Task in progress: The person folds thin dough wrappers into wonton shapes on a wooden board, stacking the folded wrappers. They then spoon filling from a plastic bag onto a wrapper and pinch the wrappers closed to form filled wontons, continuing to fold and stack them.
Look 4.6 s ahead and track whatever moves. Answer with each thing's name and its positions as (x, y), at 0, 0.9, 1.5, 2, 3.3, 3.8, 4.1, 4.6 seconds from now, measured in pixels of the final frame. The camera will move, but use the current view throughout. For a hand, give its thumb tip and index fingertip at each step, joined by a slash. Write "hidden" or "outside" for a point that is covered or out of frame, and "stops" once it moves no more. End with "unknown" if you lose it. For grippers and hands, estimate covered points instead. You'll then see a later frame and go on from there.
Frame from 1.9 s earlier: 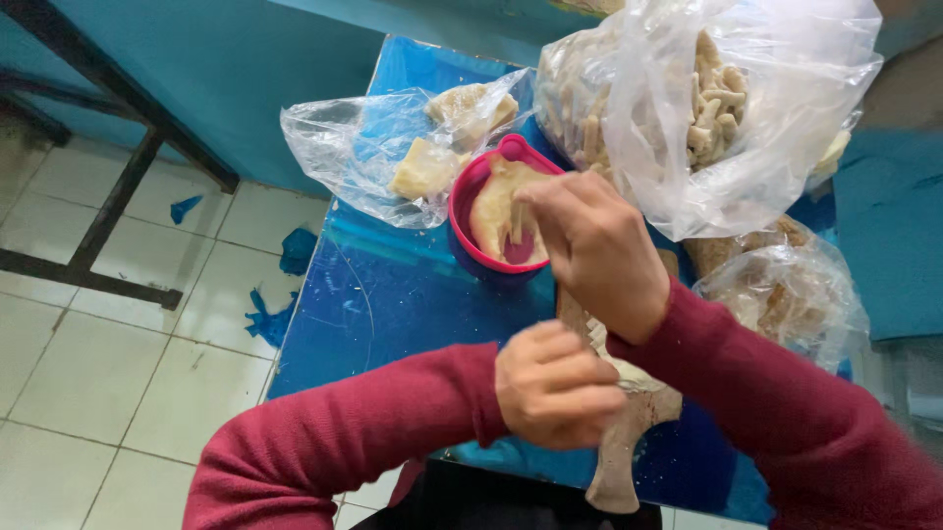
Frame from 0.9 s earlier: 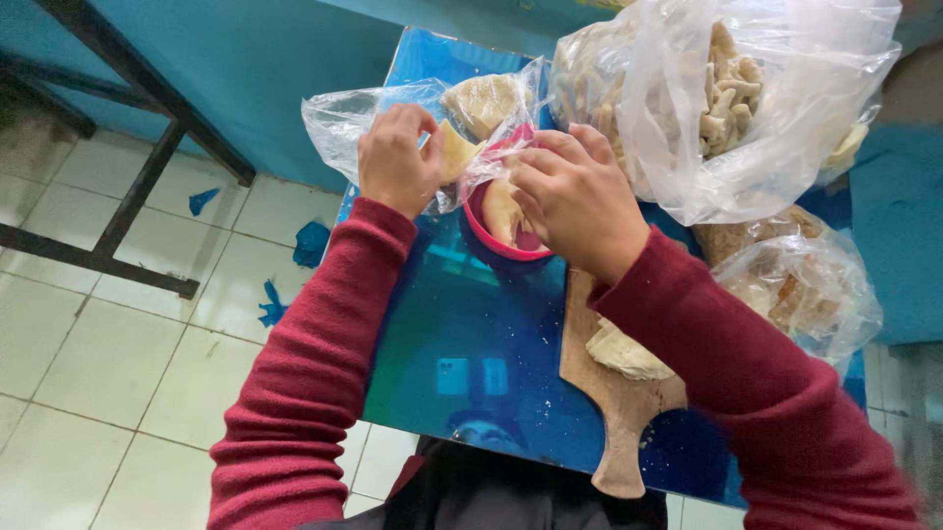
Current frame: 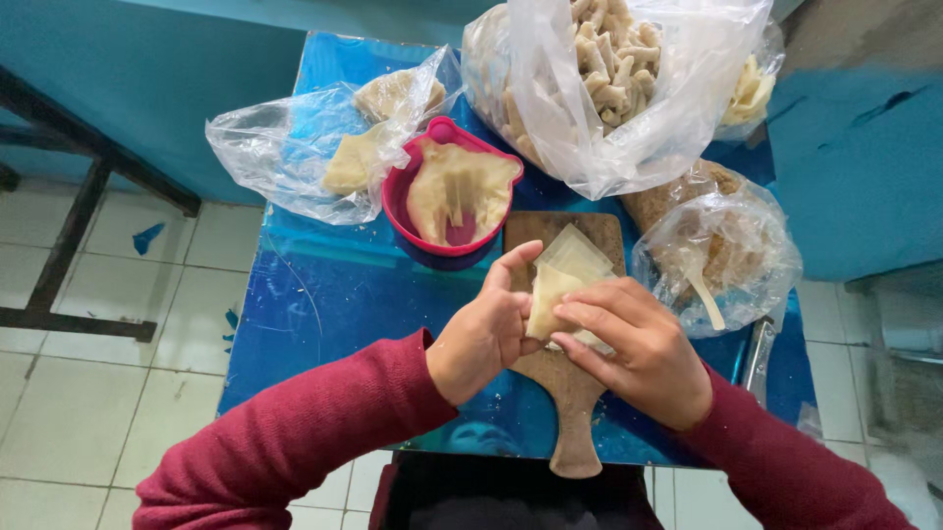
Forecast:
small stack of dough wrappers: (554, 302) (561, 326) (559, 324) (557, 343) (552, 312) (565, 332) (565, 334) (556, 327)
thin dough wrapper: hidden hidden hidden (590, 308) (568, 347) (577, 357) stops
left hand: (524, 298)/(538, 248) (555, 350)/(537, 260) (559, 351)/(533, 254) (548, 366)/(543, 258) (523, 330)/(518, 243) (546, 355)/(545, 261) (552, 352)/(544, 265) (531, 329)/(528, 251)
right hand: (560, 340)/(562, 310) (585, 358)/(581, 343) (576, 374)/(572, 352) (624, 320)/(618, 312) (565, 382)/(573, 358) (590, 354)/(579, 339) (587, 365)/(579, 353) (688, 299)/(670, 289)

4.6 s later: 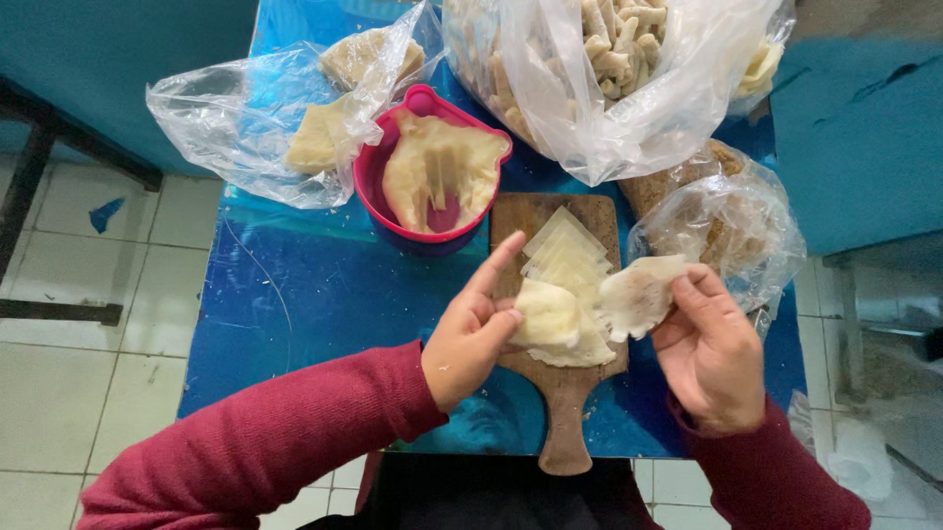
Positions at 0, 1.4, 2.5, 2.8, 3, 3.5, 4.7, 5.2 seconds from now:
small stack of dough wrappers: (545, 314) (558, 326) (526, 286) (528, 288) (528, 288) (527, 291) (521, 282) (542, 307)
thin dough wrapper: hidden hidden (583, 336) (568, 346) (561, 342) (553, 356) (563, 357) (565, 365)
left hand: (519, 318)/(516, 235) (538, 354)/(538, 246) (502, 304)/(479, 213) (506, 306)/(482, 216) (507, 306)/(485, 217) (506, 309)/(489, 222) (498, 300)/(483, 208) (514, 334)/(511, 222)
right hand: (683, 286)/(666, 275) (558, 359)/(561, 336) (597, 363)/(601, 354) (560, 383)/(562, 372) (548, 378)/(552, 364) (583, 362)/(594, 356) (598, 355)/(610, 352) (601, 364)/(616, 349)

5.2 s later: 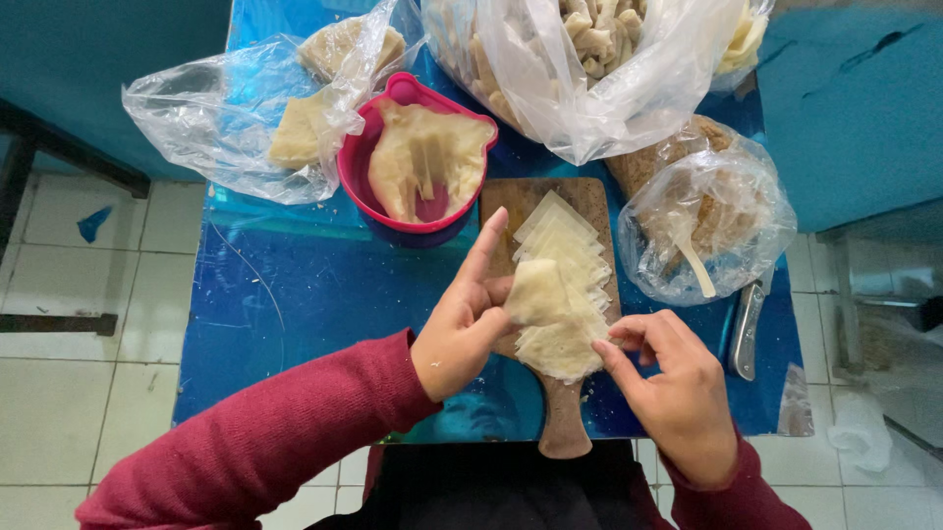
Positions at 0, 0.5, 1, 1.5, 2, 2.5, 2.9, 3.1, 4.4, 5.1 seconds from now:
small stack of dough wrappers: (536, 293) (561, 316) (514, 274) (523, 288) (570, 352) (559, 388) stops
thin dough wrapper: hidden hidden (610, 319) (561, 346) (568, 370) (568, 370) hidden hidden hidden hidden
pale bundle of dough wrappers: (298, 132) (298, 132) (298, 132) (298, 132) (298, 132) (298, 132) (298, 132) (298, 132) (340, 115) (302, 99)
left hand: (509, 321)/(501, 209) (540, 355)/(531, 239) (496, 300)/(461, 195) (511, 291)/(491, 211) (537, 354)/(543, 243) (542, 382)/(528, 296) (535, 370)/(512, 290) (539, 368)/(515, 291) (342, 103)/(327, 89) (267, 87)/(241, 27)
right hand: (597, 347)/(612, 332) (572, 346)/(575, 331) (634, 332)/(641, 321) (552, 376)/(557, 361) (576, 365)/(610, 306) (572, 372)/(576, 363) (558, 359)/(580, 346) (557, 360)/(583, 339) (483, 231)/(492, 201) (505, 267)/(496, 213)

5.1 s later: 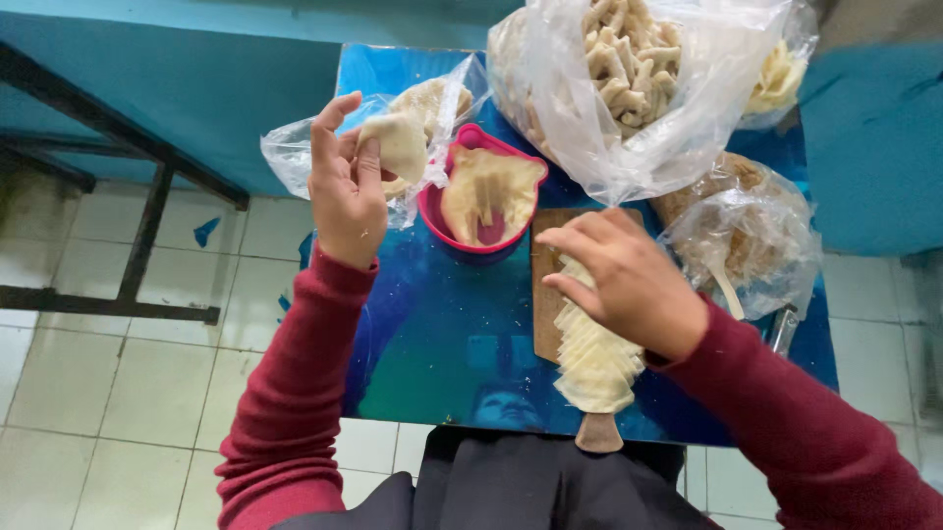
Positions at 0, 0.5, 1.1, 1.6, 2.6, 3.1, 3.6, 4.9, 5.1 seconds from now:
left hand: (368, 139)/(352, 97) (396, 163)/(382, 129) (410, 155)/(405, 99) (435, 234)/(425, 197) (571, 374)/(564, 310) (560, 370)/(556, 302) (566, 375)/(560, 306) (570, 371)/(565, 306) (569, 371)/(566, 314)
right hand: (550, 285)/(544, 240) (487, 269)/(483, 182) (491, 260)/(492, 230) (652, 334)/(622, 312) (645, 363)/(587, 334) (649, 321)/(578, 305) (582, 288)/(551, 248) (505, 271)/(506, 254) (518, 252)/(521, 250)

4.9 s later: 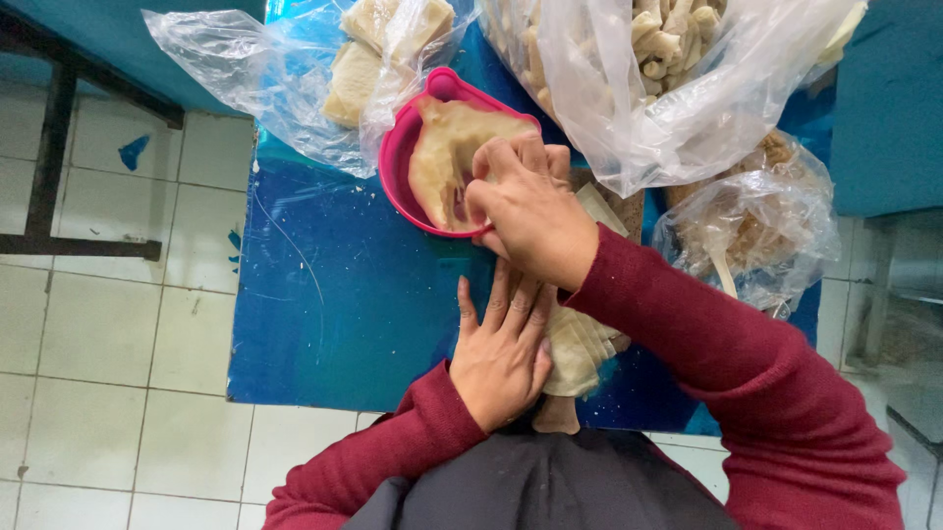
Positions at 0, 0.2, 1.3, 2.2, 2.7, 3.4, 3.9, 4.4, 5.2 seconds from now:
right hand: (483, 237)/(484, 218) (498, 215)/(502, 212) (578, 295)/(541, 276) (650, 261)/(577, 232) (644, 202)/(598, 168) (648, 208)/(610, 168) (499, 243)/(498, 231) (486, 246)/(479, 237) (662, 218)/(617, 191)

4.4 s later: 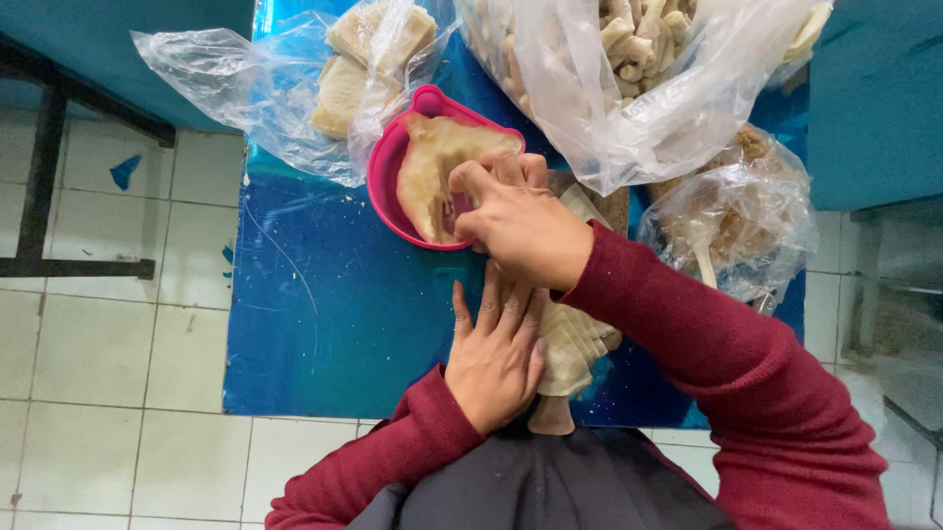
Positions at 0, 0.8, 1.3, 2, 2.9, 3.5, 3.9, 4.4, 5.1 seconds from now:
left hand: (542, 344)/(536, 285) (540, 344)/(542, 280) (542, 345)/(541, 281) (538, 345)/(538, 281) (537, 343)/(537, 281) (538, 345)/(536, 283) (537, 344)/(535, 279) (530, 348)/(529, 279) (513, 340)/(518, 273)
right hand: (477, 251)/(470, 242) (649, 217)/(604, 192) (621, 197)/(584, 160) (618, 220)/(594, 182) (621, 284)/(564, 246) (656, 332)/(590, 293) (640, 313)/(577, 275) (647, 364)/(577, 334) (637, 367)/(610, 348)

